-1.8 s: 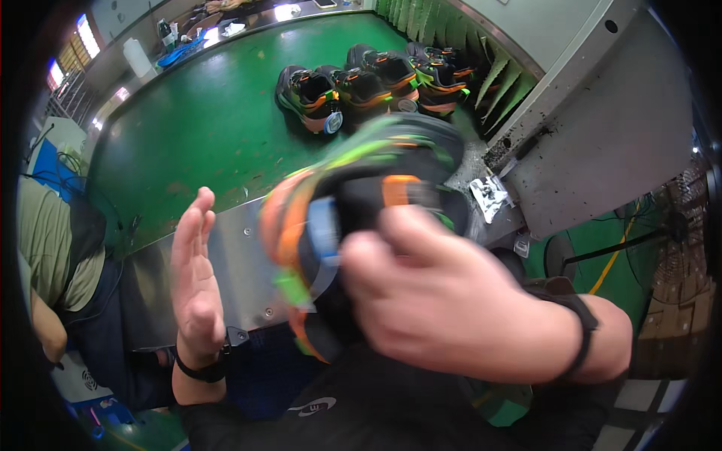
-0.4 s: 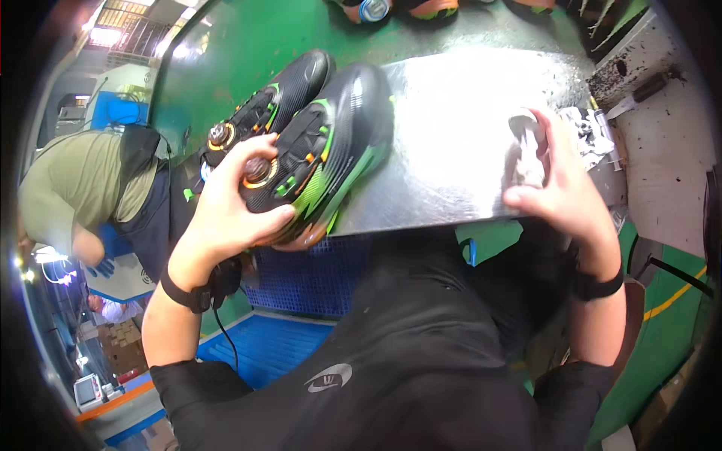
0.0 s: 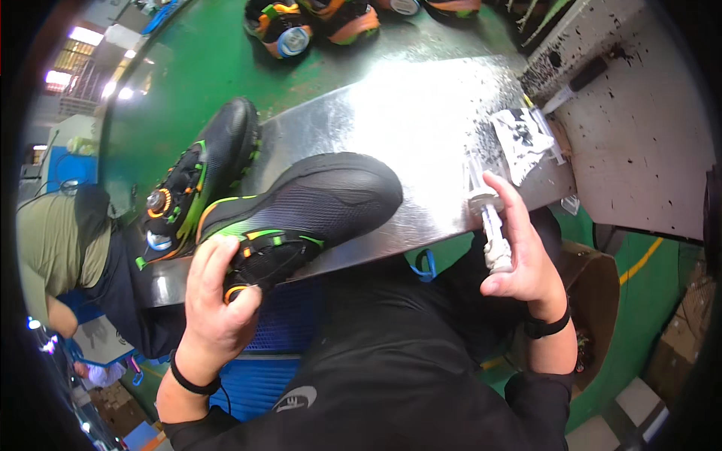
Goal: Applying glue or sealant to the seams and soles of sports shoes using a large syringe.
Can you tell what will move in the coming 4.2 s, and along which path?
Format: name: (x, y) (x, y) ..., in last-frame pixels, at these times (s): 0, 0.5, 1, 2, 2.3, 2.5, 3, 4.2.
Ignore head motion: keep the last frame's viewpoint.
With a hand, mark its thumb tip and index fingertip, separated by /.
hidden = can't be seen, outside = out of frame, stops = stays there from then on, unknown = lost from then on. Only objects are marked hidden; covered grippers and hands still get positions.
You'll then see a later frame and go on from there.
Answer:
black, green and orange sports shoe: (299, 220) (296, 226) (278, 245) (300, 191) (332, 184) (318, 193) (291, 236) (285, 219)
large clear syringe: (487, 214) (507, 227) (512, 221) (486, 199) (457, 209) (440, 199) (420, 223) (400, 212)
left hand: (251, 290)/(254, 288) (262, 297)/(261, 296) (291, 305)/(283, 313) (241, 257)/(262, 212) (341, 243)/(337, 153) (303, 242)/(304, 156) (269, 270)/(238, 198) (272, 284)/(235, 199)
right hand: (478, 298)/(487, 180) (509, 326)/(523, 201) (520, 309)/(541, 190) (474, 284)/(480, 185) (466, 283)/(445, 202) (455, 270)/(430, 190) (438, 298)/(406, 207) (532, 288)/(407, 196)

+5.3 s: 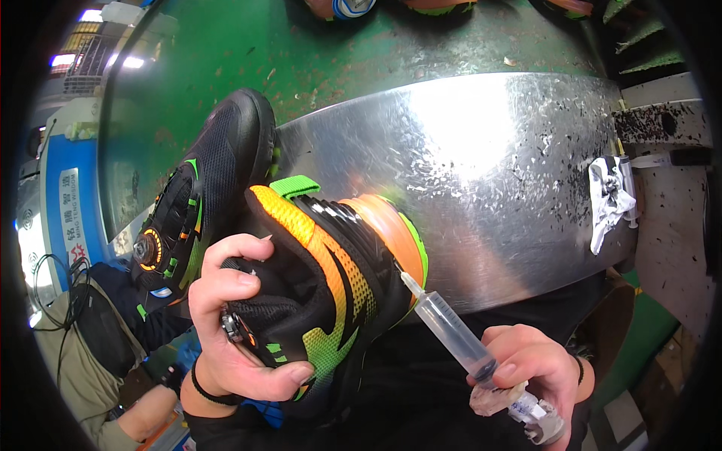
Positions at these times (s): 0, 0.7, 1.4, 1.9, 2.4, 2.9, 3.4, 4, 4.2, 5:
black, green and orange sports shoe: (322, 293) (295, 285) (213, 43) (280, 37) stops
black, green and orange sports shoe with round tag: (203, 197) (203, 197) (203, 197) (210, 198) (313, 253) (303, 259) (319, 273) (309, 270) (314, 274) (342, 294)
large clear syringe: (483, 363) (587, 313) (563, 292) (538, 309) (547, 285) (549, 280) (568, 272) (561, 274) (559, 274) (456, 401)
left hand: (311, 374)/(248, 281) (277, 362)/(187, 272) (179, 60)/(216, 3) (193, 284)/(157, 221) (236, 315)/(255, 318) (262, 331)/(277, 335) (324, 370)/(353, 385) (324, 379)/(357, 388) (322, 383)/(355, 390) (338, 374)/(356, 383)
right hand: outside/(494, 381) (572, 372)/(603, 298) (554, 407)/(570, 273) (513, 409)/(547, 290) (516, 397)/(553, 258) (532, 393)/(565, 244) (555, 386)/(595, 238) (546, 387)/(585, 241) (547, 391)/(587, 239) unknown

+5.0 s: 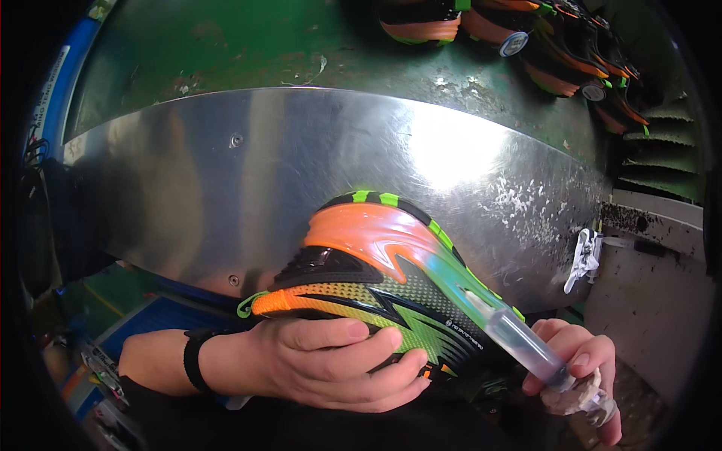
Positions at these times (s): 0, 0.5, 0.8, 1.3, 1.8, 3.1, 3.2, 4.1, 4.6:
black, green and orange sports shoe with round tag: (384, 282) (377, 285) (376, 286) (378, 286) (385, 277) (334, 238) (351, 260) (335, 257) (336, 262)
large clear syringe: (544, 363) (508, 349) (506, 352) (522, 366) (656, 327) (546, 300) (552, 300) (513, 359) (517, 366)
left hand: (383, 364)/(413, 373) (386, 366)/(411, 372) (382, 370)/(407, 375) (382, 373)/(407, 376) (371, 366)/(412, 381) (302, 281)/(344, 268) (344, 326)/(373, 330) (360, 354)/(380, 359) (355, 350)/(373, 357)
right hand: (598, 449)/(580, 356) (580, 450)/(538, 352) outside/(536, 358) (607, 446)/(542, 385) (619, 450)/(677, 339) (533, 382)/(559, 275) (539, 385)/(564, 281) (587, 428)/(534, 356) (573, 427)/(536, 365)

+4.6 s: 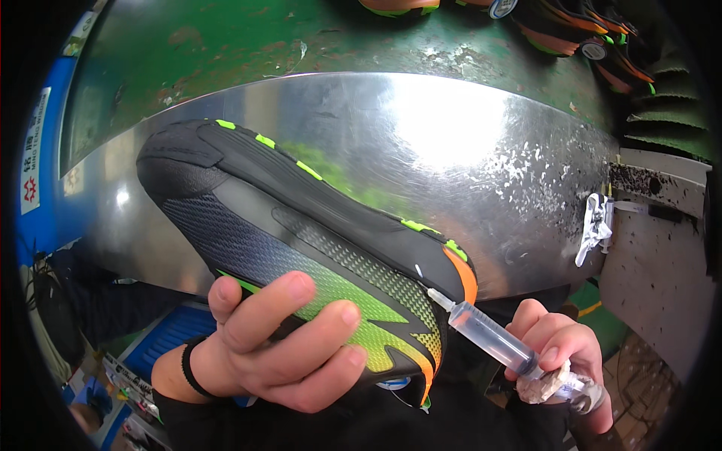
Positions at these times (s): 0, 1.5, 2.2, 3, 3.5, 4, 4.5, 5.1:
black, green and orange sports shoe with round tag: (316, 254) (335, 260) (346, 266) outside stops
large clear syringe: (521, 357) (489, 389) (473, 395) (558, 299) (560, 248) (538, 240) (568, 213) (568, 213)
left hand: (337, 346)/(351, 355) (322, 326)/(328, 330) (348, 347)/(331, 316) outside outside (146, 99)/(203, 30) (331, 165)/(328, 94) (424, 182)/(386, 130)
right hand: (585, 425)/(541, 358) outside/(508, 411) outside/(494, 417) (513, 390)/(571, 296) (564, 276)/(566, 262) (537, 281)/(541, 277) (559, 330)/(566, 322) (515, 369)/(526, 371)

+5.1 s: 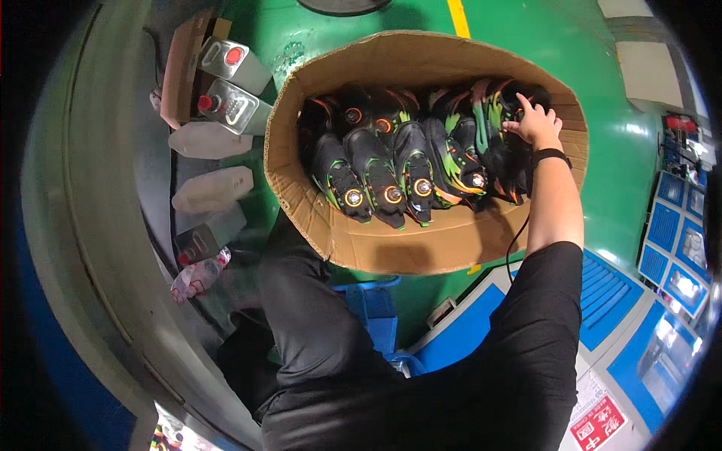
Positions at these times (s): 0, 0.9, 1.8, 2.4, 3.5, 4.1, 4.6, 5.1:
large clear syringe: (165, 415) (165, 415) (165, 415) (168, 414) (176, 396) (191, 411) (180, 407) (172, 405)
black, green and orange sports shoe: (513, 158) (527, 182) outside outside outside outside outside outside
black, green and orange sports shoe: (502, 113) (538, 136) outside outside stops
left hand: outside/(200, 446) outside outside outside outside outside outside outside
right hand: (509, 126)/(521, 96) (541, 156)/(567, 150) outside outside outside/(173, 431) outside/(181, 433) outside/(166, 423) outside/(158, 421)

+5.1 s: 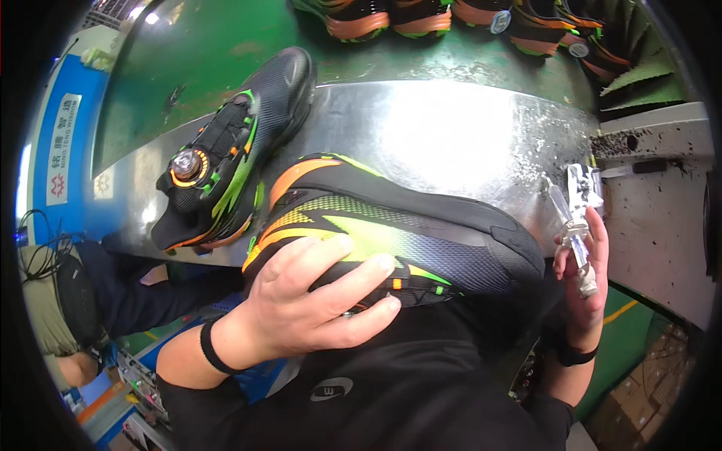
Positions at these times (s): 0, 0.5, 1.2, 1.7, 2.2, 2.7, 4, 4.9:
large clear syringe: (573, 235) (590, 281) (504, 294) (465, 281) (497, 301) (509, 318) (621, 280) (601, 276)
black, green and orange sports shoe: (389, 237) (396, 274) (386, 278) (383, 282) (377, 277) (379, 276) outside (266, 9)
black, green and orange sports shoe: (229, 152) (229, 152) (229, 152) (229, 152) (229, 152) (229, 152) (229, 152) (243, 142)
left hand: (362, 297)/(390, 305) (389, 345)/(416, 348) (380, 346)/(406, 345) (379, 344)/(404, 346) stops
right hand: (604, 310)/(586, 206) (653, 383)/(608, 262) (623, 388)/(518, 268) (615, 352)/(468, 254) (624, 369)/(508, 278) (628, 371)/(518, 298) (636, 356)/(627, 257) (608, 357)/(601, 253)

